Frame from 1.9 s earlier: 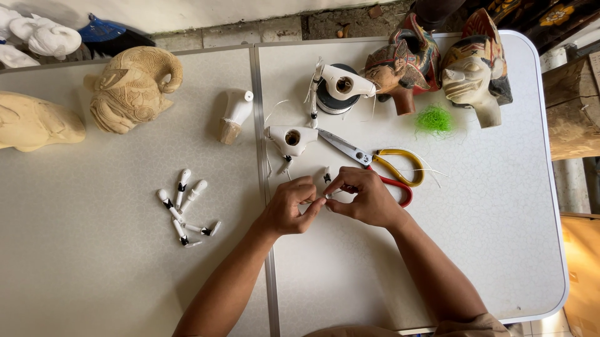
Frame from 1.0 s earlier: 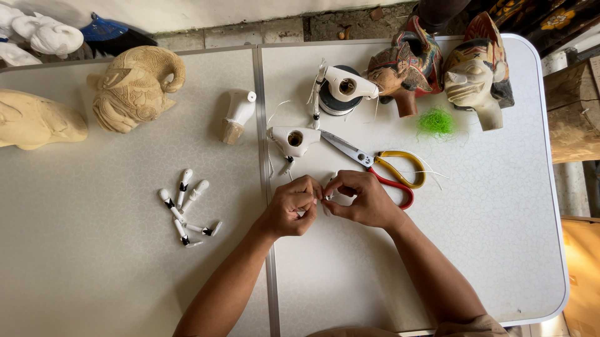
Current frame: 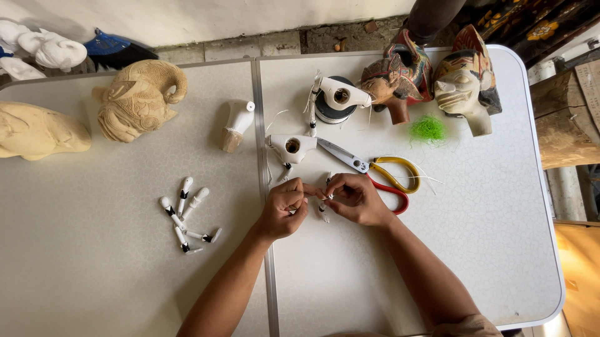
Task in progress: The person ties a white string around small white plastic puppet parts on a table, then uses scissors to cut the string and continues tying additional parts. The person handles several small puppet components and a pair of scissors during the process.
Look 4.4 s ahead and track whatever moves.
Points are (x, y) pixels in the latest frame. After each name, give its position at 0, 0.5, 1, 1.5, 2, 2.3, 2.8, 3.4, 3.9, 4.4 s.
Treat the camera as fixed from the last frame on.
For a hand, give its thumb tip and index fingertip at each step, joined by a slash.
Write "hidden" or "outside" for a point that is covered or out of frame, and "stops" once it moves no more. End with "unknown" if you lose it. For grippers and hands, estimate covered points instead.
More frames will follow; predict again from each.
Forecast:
white string: (319, 198) (320, 199) (323, 199) (322, 200) (333, 193) (335, 189) (331, 195) (329, 192) (337, 184) (336, 191)
left hand: (307, 199)/(284, 213) (306, 201)/(282, 212) (313, 206)/(281, 211) (309, 207)/(277, 210) (308, 197)/(286, 208) (316, 197)/(311, 185) (327, 197)/(330, 186) (283, 186)/(293, 188) (292, 197)/(301, 202) (326, 203)/(326, 192)
right hand: (324, 205)/(324, 197) (330, 203)/(329, 196) (331, 201)/(331, 194) (332, 202)/(332, 195) (338, 194)/(339, 187) (339, 193)/(339, 188) (331, 201)/(331, 196) (333, 197)/(333, 191) (342, 184)/(341, 181) (339, 190)/(337, 187)

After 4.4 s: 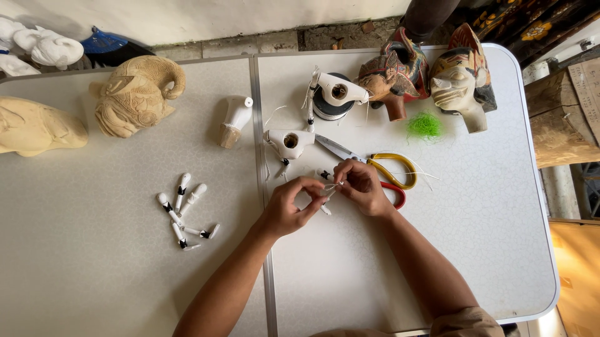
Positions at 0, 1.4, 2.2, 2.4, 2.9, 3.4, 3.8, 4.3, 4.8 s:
white and black jointed puppet arm: (325, 196) (315, 193) (317, 194) (318, 192) (316, 195) (322, 207) (327, 215) (318, 200) (312, 195)
white string: (333, 186) (326, 192) (326, 191) (324, 188) (324, 188) (327, 191) (327, 196) (322, 190) (317, 183)
left hand: (323, 198)/(324, 187) (324, 192)/(322, 191) (322, 195)/(315, 180) (322, 195)/(312, 176) (323, 195)/(326, 181) (324, 196)/(327, 187) (325, 201)/(328, 194) (323, 198)/(320, 194) (314, 182)/(311, 181)
right hand: (336, 186)/(334, 183) (350, 188)/(335, 176) (322, 202)/(323, 186) (322, 197)/(326, 185) (323, 200)/(328, 185) (326, 199)/(330, 187) (326, 207)/(327, 191) (324, 202)/(324, 188) (322, 192)/(320, 181)

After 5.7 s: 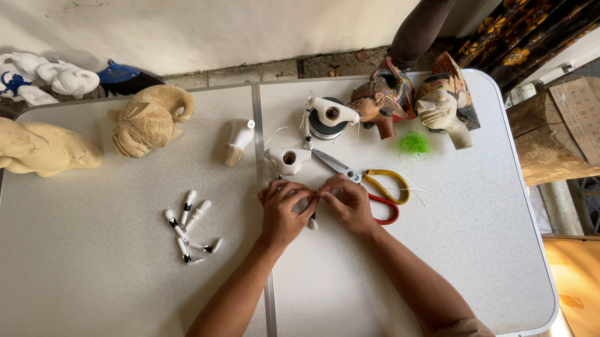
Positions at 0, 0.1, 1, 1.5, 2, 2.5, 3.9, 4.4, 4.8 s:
white and black jointed puppet arm: (312, 215) (313, 216) (314, 206) (315, 197) (315, 197) (315, 197) (297, 202) (292, 202) (297, 201)
right hand: (321, 194)/(321, 192) (321, 193)/(322, 190) (325, 194)/(327, 191) (329, 191)/(330, 188) (330, 190)/(331, 187) (331, 190)/(332, 187) (323, 198)/(326, 194) (322, 195)/(322, 195) (321, 200)/(322, 197)

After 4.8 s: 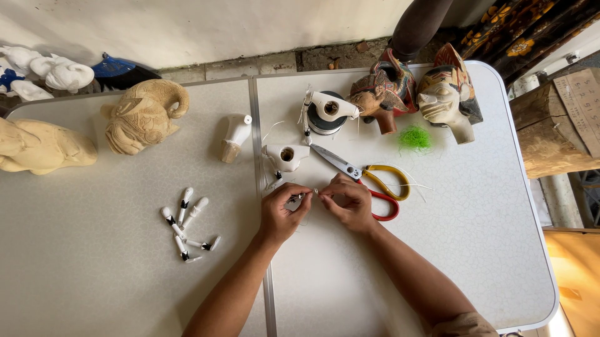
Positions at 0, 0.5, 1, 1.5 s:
right hand: (319, 197)/(320, 194) (329, 194)/(331, 178) (318, 192)/(317, 190) (318, 191)/(319, 189)

